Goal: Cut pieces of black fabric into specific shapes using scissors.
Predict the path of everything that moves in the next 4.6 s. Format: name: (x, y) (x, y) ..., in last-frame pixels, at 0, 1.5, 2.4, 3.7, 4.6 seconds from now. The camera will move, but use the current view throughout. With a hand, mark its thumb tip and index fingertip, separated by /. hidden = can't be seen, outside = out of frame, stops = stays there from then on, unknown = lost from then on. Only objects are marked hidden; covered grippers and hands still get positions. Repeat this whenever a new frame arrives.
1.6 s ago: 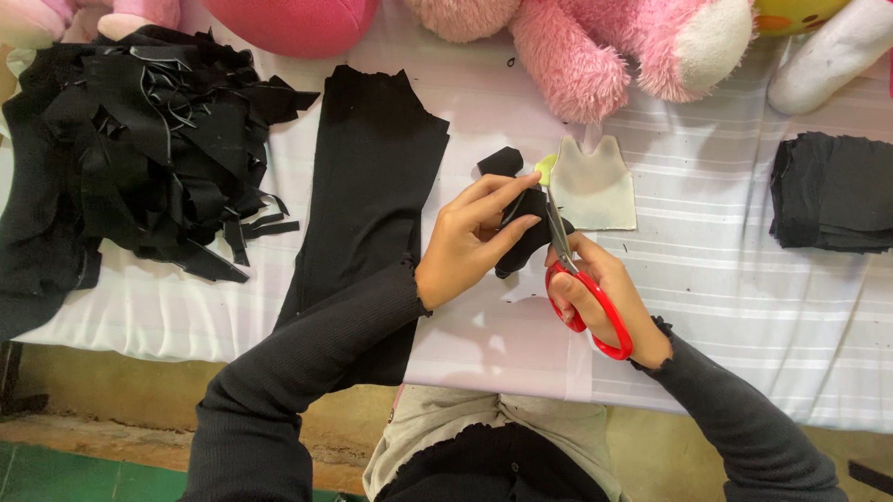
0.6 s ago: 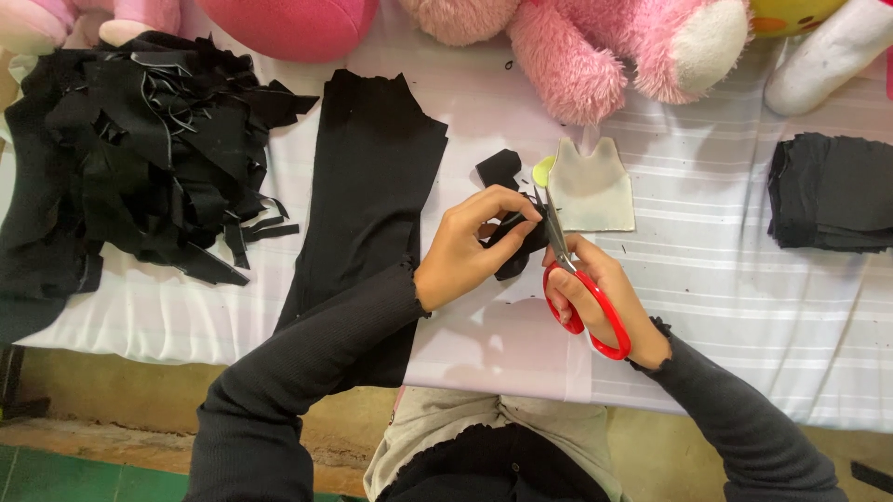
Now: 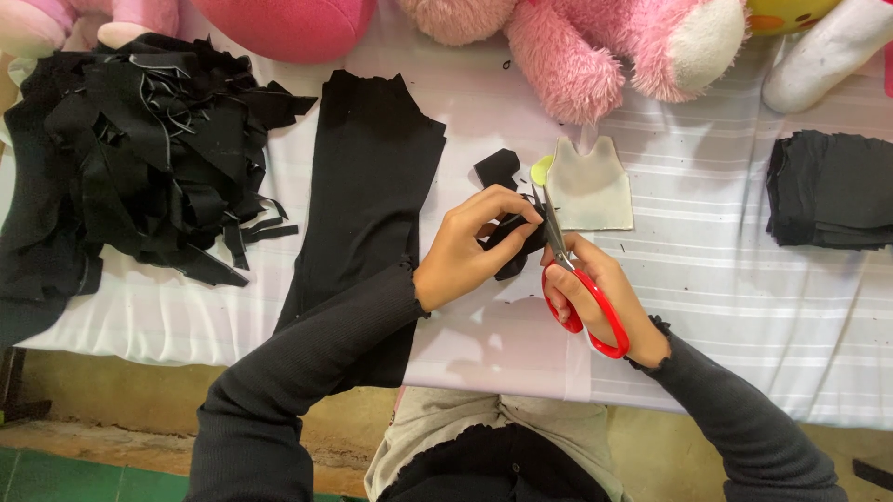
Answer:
red-handled scissors: (567, 264) (574, 257) (618, 237) (554, 272) (558, 272)
small folded black fabric piece: (518, 237) (523, 227) (537, 245) (489, 195) (496, 209)
left hand: (527, 227)/(536, 216) (523, 222)/(523, 165) (529, 257)/(527, 251) (508, 199)/(512, 156) (523, 212)/(525, 163)
right hand: (549, 270)/(539, 268) (560, 260)/(551, 230) (588, 235)/(579, 235) (555, 289)/(517, 290) (547, 289)/(528, 288)

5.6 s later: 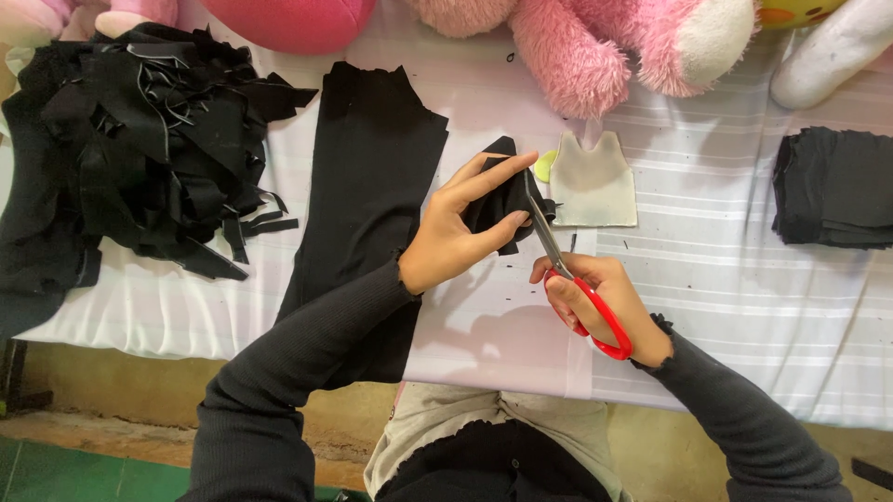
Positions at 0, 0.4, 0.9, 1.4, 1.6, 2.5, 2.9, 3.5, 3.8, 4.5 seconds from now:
small folded black fabric piece: (500, 204) (501, 204) (499, 201) (505, 207) (515, 222) stops
left hand: (521, 210)/(528, 151) (521, 211)/(526, 148) (524, 211)/(526, 144) (533, 220)/(533, 148) (545, 240)/(548, 163) (547, 242)/(548, 164) (537, 221)/(536, 153) (531, 217)/(535, 184) (533, 225)/(538, 169) (535, 230)/(543, 168)
right hand: (549, 277)/(535, 287) (551, 274)/(538, 286) (552, 273)/(540, 287) (564, 293)/(535, 290) (563, 291)/(534, 289) (555, 286)/(537, 287) (559, 278)/(541, 286) (560, 281)/(540, 288) (560, 287)/(535, 289) (556, 288)/(535, 287)

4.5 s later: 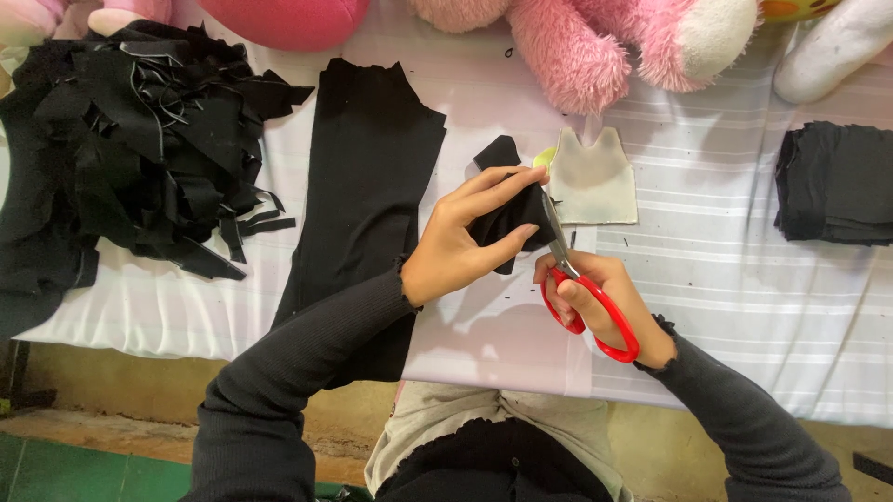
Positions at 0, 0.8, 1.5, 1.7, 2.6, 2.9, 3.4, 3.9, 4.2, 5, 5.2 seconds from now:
red-handled scissors: (565, 266) (567, 264) (570, 264) (566, 264) (567, 263) (566, 267) (566, 265) (568, 261) (578, 253) (578, 247) (590, 245)
small folded black fabric piece: (512, 218) (517, 217) (522, 217) (521, 215) (527, 214) (528, 214) (530, 223) (531, 222) (530, 224) (533, 233) (535, 232)
left hand: (535, 227)/(543, 164) (535, 226)/(542, 163) (530, 212)/(539, 164) (531, 214)/(536, 162) (535, 218)/(534, 160) (536, 222)/(536, 162) (540, 231)/(543, 169) (541, 229)/(542, 166) (542, 231)/(540, 160) (518, 205)/(529, 176) (526, 213)/(531, 178)
right hand: (556, 286)/(536, 284) (557, 276)/(542, 286) (563, 268)/(545, 285) (559, 270)/(544, 286) (559, 266)/(540, 287) (563, 277)/(538, 287) (561, 274)/(536, 284) (561, 262)/(540, 282) (565, 258)/(544, 252) (559, 250)/(553, 229) (564, 248)/(561, 256)

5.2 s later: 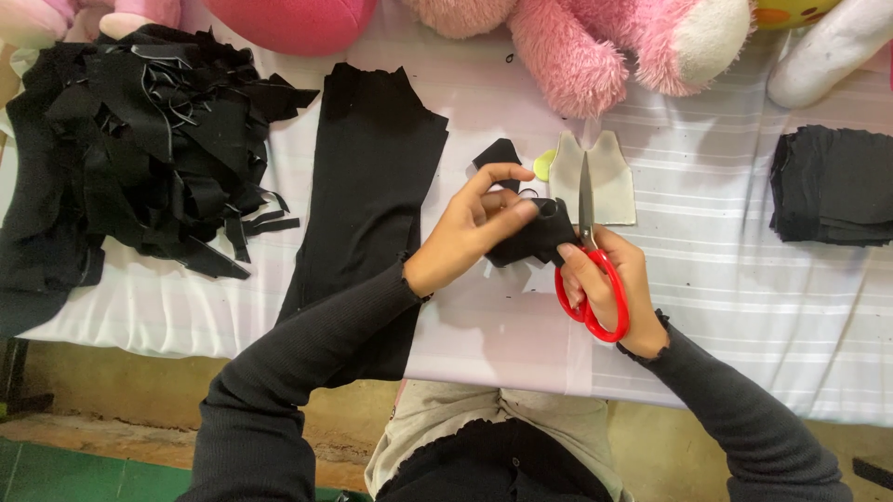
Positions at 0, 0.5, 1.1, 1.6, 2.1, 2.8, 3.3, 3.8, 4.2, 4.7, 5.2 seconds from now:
red-handled scissors: (589, 247) (597, 248) (581, 252) (609, 242) (590, 247) (552, 273) (567, 263) (560, 264) (560, 268) (561, 268) (575, 253)
small folded black fabric piece: (536, 234) (540, 248) (524, 233) (532, 239) (531, 230) (495, 161) (518, 189) (507, 204) (507, 202) (508, 205) (514, 209)
left hand: (526, 215)/(531, 181) (532, 244)/(532, 231) (514, 190)/(524, 198) (543, 234)/(555, 201) (537, 241)/(553, 240) (518, 194)/(508, 119) (530, 223)/(550, 186) (532, 215)/(540, 187) (533, 215)/(540, 194) (529, 215)/(544, 202) (519, 217)/(542, 214)
right hand: (563, 249)/(561, 258) (574, 249)/(565, 223) (562, 262)/(558, 266) (587, 248)/(579, 240) (576, 254)/(559, 250) (561, 291)/(517, 237) (566, 280)/(529, 236) (556, 282)/(524, 280) (555, 282)/(527, 285) (556, 281)/(530, 288) (572, 259)/(541, 270)

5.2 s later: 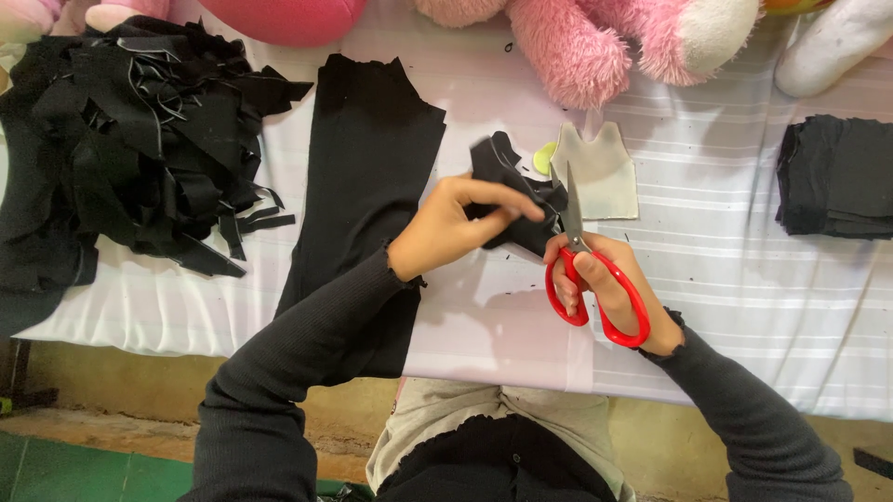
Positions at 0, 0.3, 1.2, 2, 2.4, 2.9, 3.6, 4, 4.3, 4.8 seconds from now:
red-handled scissors: (576, 247) (572, 248) (566, 260) stops
left hand: (519, 211)/(542, 207) (530, 244)/(559, 233) (537, 218)/(542, 176) (539, 221)/(534, 169) (532, 208)/(528, 158) (534, 214)/(526, 160) (531, 215)/(537, 177) (538, 220)/(535, 172) (541, 226)/(537, 178) (542, 229)/(539, 179)
right hand: (574, 252)/(541, 264) (566, 255)/(543, 273) (561, 278)/(533, 275) (552, 282)/(532, 280) (549, 284)/(527, 278) (545, 277)/(531, 277) (559, 275)/(534, 279) (564, 272)/(543, 288) stops

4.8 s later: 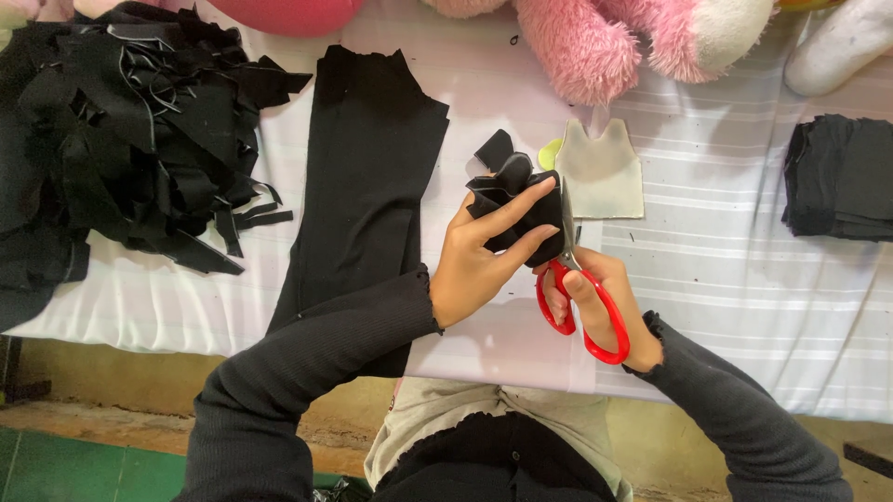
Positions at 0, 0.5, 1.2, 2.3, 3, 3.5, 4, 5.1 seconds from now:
small folded black fabric piece: (520, 212) (523, 212) (523, 212) (523, 212) (499, 193) (506, 194) (508, 201) (512, 189)
left hand: (548, 228)/(546, 177) (550, 227)/(545, 173) (549, 227)/(544, 172) (550, 225)/(544, 171) (526, 194)/(532, 158) (513, 210)/(548, 161) (517, 221)/(551, 168) (525, 208)/(542, 149)
right hand: (566, 268)/(549, 294) (569, 266)/(547, 290) (567, 265)/(548, 291) (565, 261)/(550, 290) (578, 276)/(529, 274) (563, 285)/(529, 290) (555, 282)/(530, 290) (561, 264)/(543, 287)

